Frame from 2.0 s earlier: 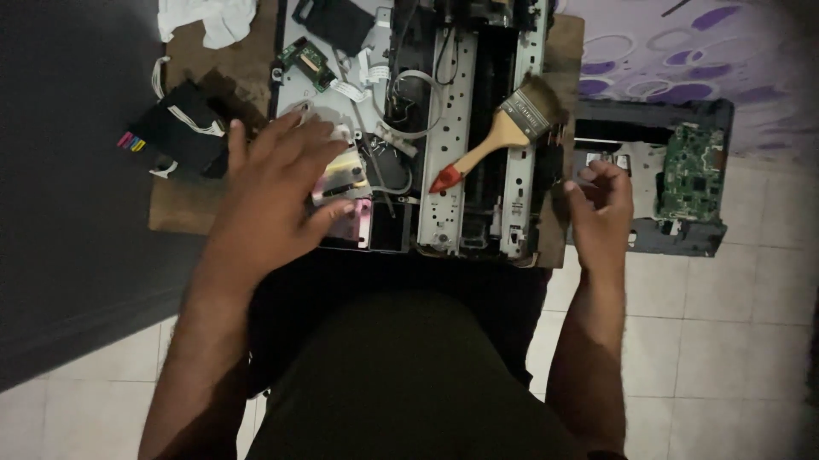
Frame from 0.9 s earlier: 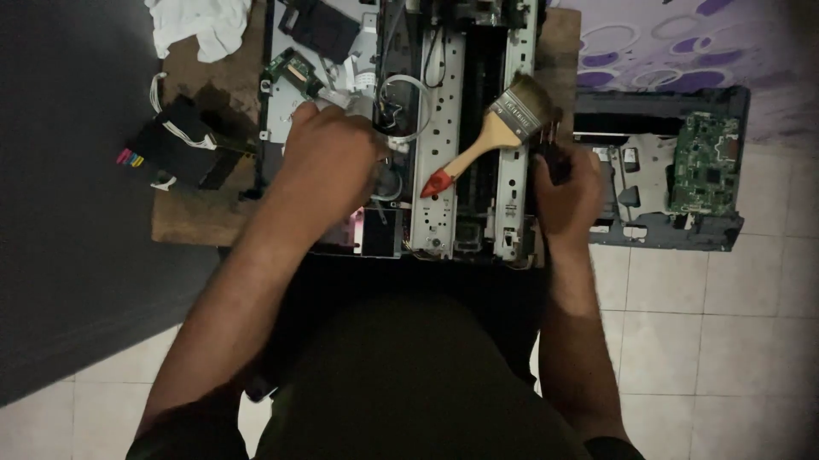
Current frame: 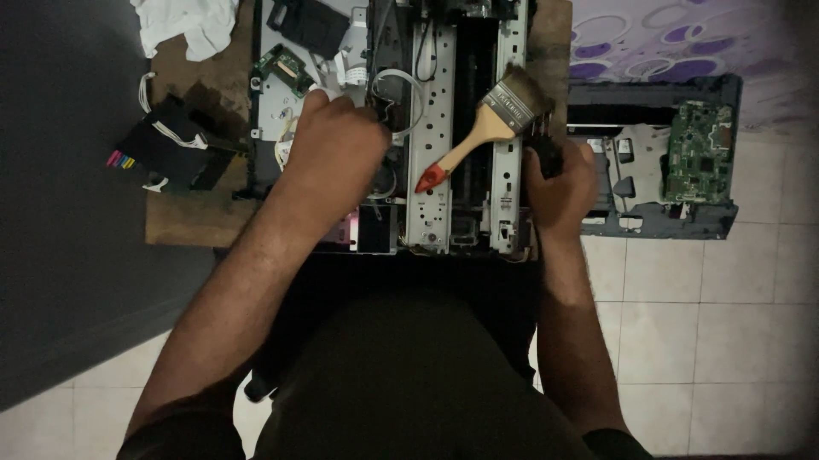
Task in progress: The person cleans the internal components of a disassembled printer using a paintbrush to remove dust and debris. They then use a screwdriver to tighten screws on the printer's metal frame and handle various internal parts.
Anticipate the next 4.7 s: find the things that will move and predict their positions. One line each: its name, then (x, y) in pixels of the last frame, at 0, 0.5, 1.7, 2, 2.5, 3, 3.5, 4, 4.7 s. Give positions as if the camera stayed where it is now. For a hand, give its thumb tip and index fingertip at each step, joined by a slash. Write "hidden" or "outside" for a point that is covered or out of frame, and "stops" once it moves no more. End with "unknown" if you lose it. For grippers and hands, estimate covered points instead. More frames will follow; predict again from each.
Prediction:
red and black multi-bit screwdriver: (544, 139) (541, 141) (703, 239) (642, 274) (589, 244) (586, 247) (571, 267) (699, 264) (651, 235)
small metal screw: hidden (291, 164) (328, 214) (381, 228) (386, 244) (390, 245) (400, 247) hidden hidden
left hand: (371, 151)/(373, 153) (298, 165)/(299, 176) (336, 211)/(331, 205) (377, 236)/(372, 231) (388, 249)/(388, 232) (397, 248)/(397, 236) (399, 249)/(406, 230) (493, 243)/(532, 227) (486, 272)/(532, 209)
right hand: (529, 151)/(551, 149) (527, 163)/(546, 145) (665, 261)/(669, 214) (598, 284)/(558, 243) (537, 268)/(507, 211) (532, 274)/(501, 218) (509, 303)/(488, 238) (653, 277)/(625, 233) (628, 239)/(616, 217)

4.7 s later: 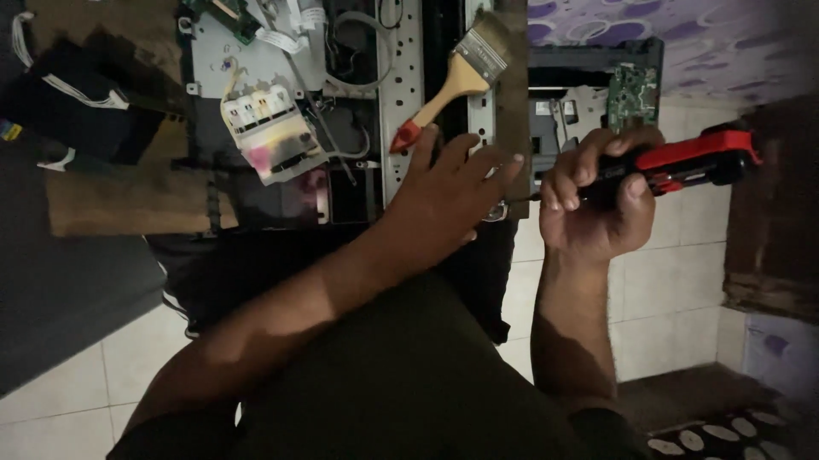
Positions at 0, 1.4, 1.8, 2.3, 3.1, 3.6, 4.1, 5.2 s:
red and black multi-bit screwdriver: (659, 169) (616, 187) (616, 184) (603, 176) (600, 193) (599, 204) (598, 195) (595, 206)
left hand: (469, 233)/(518, 161) (477, 213)/(492, 148) (476, 215)/(490, 150) (470, 215)/(489, 152) (470, 215)/(487, 159) (475, 213)/(475, 169) stops
right hand: (630, 177)/(614, 158) (536, 197)/(786, 138) (578, 177)/(649, 125) (554, 199)/(624, 118) (585, 221)/(606, 120) (562, 216)/(587, 143) (561, 246)/(636, 85) (579, 244)/(615, 122)

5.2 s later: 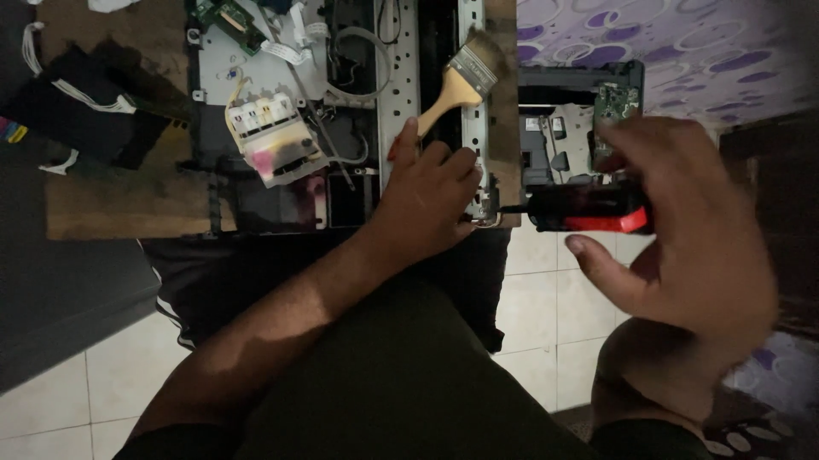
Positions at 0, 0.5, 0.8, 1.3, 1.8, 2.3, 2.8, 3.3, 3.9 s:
left hand: (469, 224)/(471, 175) (469, 223)/(472, 177) (467, 223)/(472, 175) (465, 220)/(470, 179) (470, 221)/(473, 173) (468, 222)/(469, 177) (469, 225)/(471, 176) (472, 221)/(471, 178) (460, 239)/(489, 170)
right hand: (575, 244)/(605, 129) (558, 228)/(592, 169) (574, 233)/(584, 162) (556, 238)/(625, 136) (560, 236)/(622, 128) (583, 231)/(613, 151) (559, 241)/(602, 166) (555, 232)/(591, 179) (551, 213)/(623, 145)

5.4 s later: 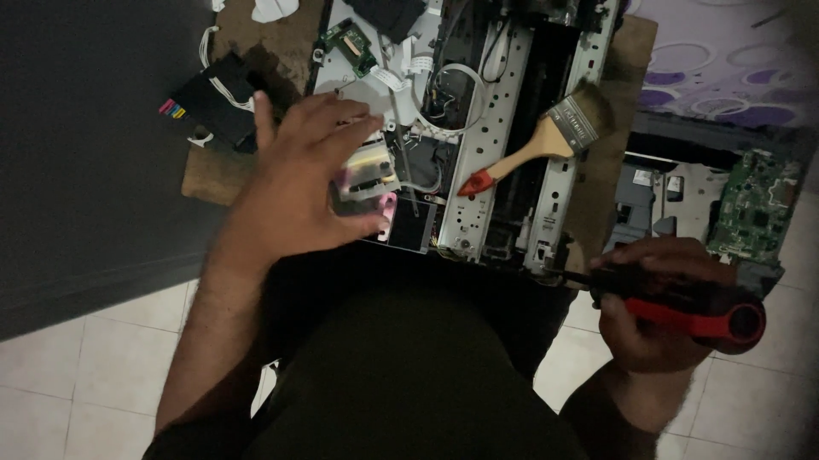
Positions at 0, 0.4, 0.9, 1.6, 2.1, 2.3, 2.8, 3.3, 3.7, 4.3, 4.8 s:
red and black multi-bit screwdriver: (672, 302) (672, 308) (660, 304) (666, 309) (657, 304) (660, 305) (652, 294) (646, 297) (639, 291) (744, 191) (606, 164)
left hand: (382, 226)/(380, 123) (404, 149)/(409, 141) (389, 152)/(404, 150) (405, 144)/(410, 143) (410, 149)/(412, 142) (399, 116)/(407, 107) (283, 110)/(312, 75) (333, 72)/(341, 80) (347, 82)/(335, 95) (346, 83)/(333, 85) (338, 77)/(344, 84)
right hand: (602, 291)/(655, 262) (601, 294)/(651, 266) (590, 291)/(634, 259) (589, 290)/(629, 262) (584, 287)/(628, 260) (589, 286)/(631, 259) (591, 283)/(630, 252) (588, 279)/(628, 252) (581, 280)/(618, 247) (698, 175)/(818, 145) (584, 172)/(598, 188)

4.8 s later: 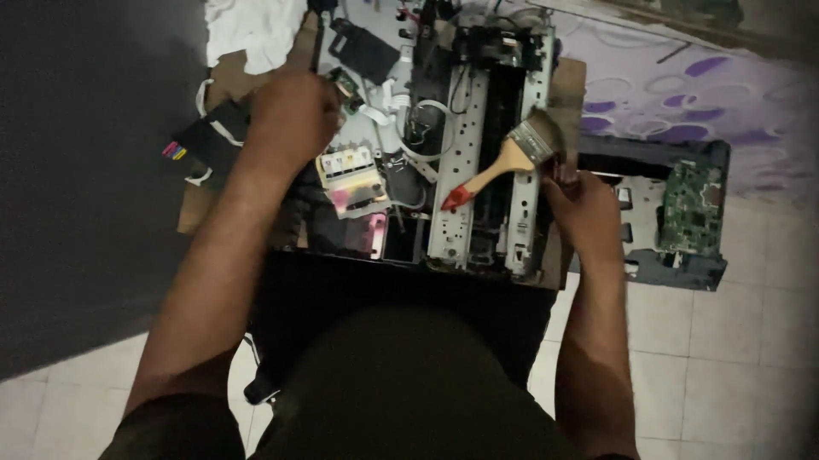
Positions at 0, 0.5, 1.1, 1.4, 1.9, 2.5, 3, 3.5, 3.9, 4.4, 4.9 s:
red and black multi-bit screwdriver: (563, 172) (556, 184) stops
left hand: (328, 116)/(333, 121) (325, 120)/(325, 125) (324, 124)/(328, 126) (318, 103)/(330, 104) (324, 87)/(334, 86) (290, 105)/(311, 99) (500, 222)/(517, 180) (474, 245)/(505, 193) (467, 245)/(497, 183) (454, 221)/(482, 169) (453, 209)/(473, 177)
right hand: (547, 183)/(560, 196) (544, 199)/(555, 196) (553, 209)/(575, 192) (577, 218)/(602, 199) (607, 218)/(625, 201) (597, 220)/(612, 205) (473, 234)/(491, 209) (485, 230)/(498, 211) (477, 240)/(486, 226) (470, 243)/(481, 225) (467, 239)/(476, 226)

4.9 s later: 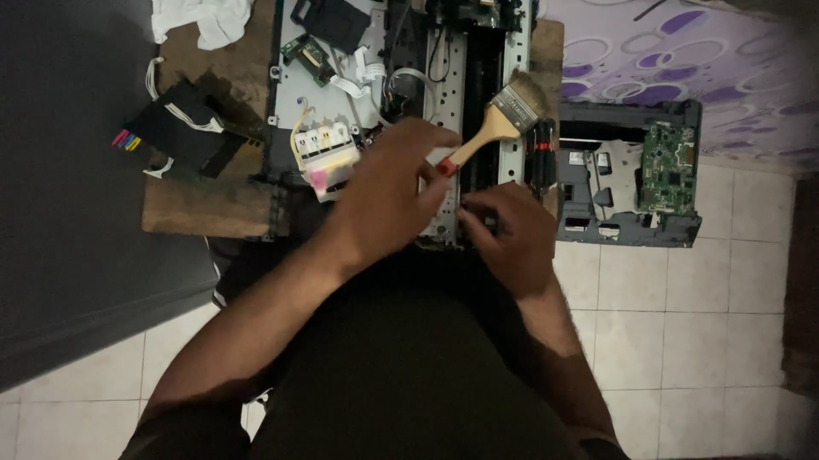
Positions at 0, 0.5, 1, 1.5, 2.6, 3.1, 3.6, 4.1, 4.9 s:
left hand: (440, 181)/(459, 145) (386, 213)/(390, 169) (432, 198)/(424, 205) (447, 208)/(424, 214) (431, 198)/(428, 213) (438, 177)/(434, 188) (446, 157)/(424, 166) (456, 165)/(431, 169) (449, 176)/(424, 178)
right hand: (455, 213)/(464, 199) (440, 210)/(446, 203) (453, 217)/(459, 201) (453, 218)/(460, 203) (478, 168)/(466, 145) (478, 205)/(453, 195) (481, 212)/(450, 201) (480, 208)/(450, 197) (465, 204)/(448, 196)

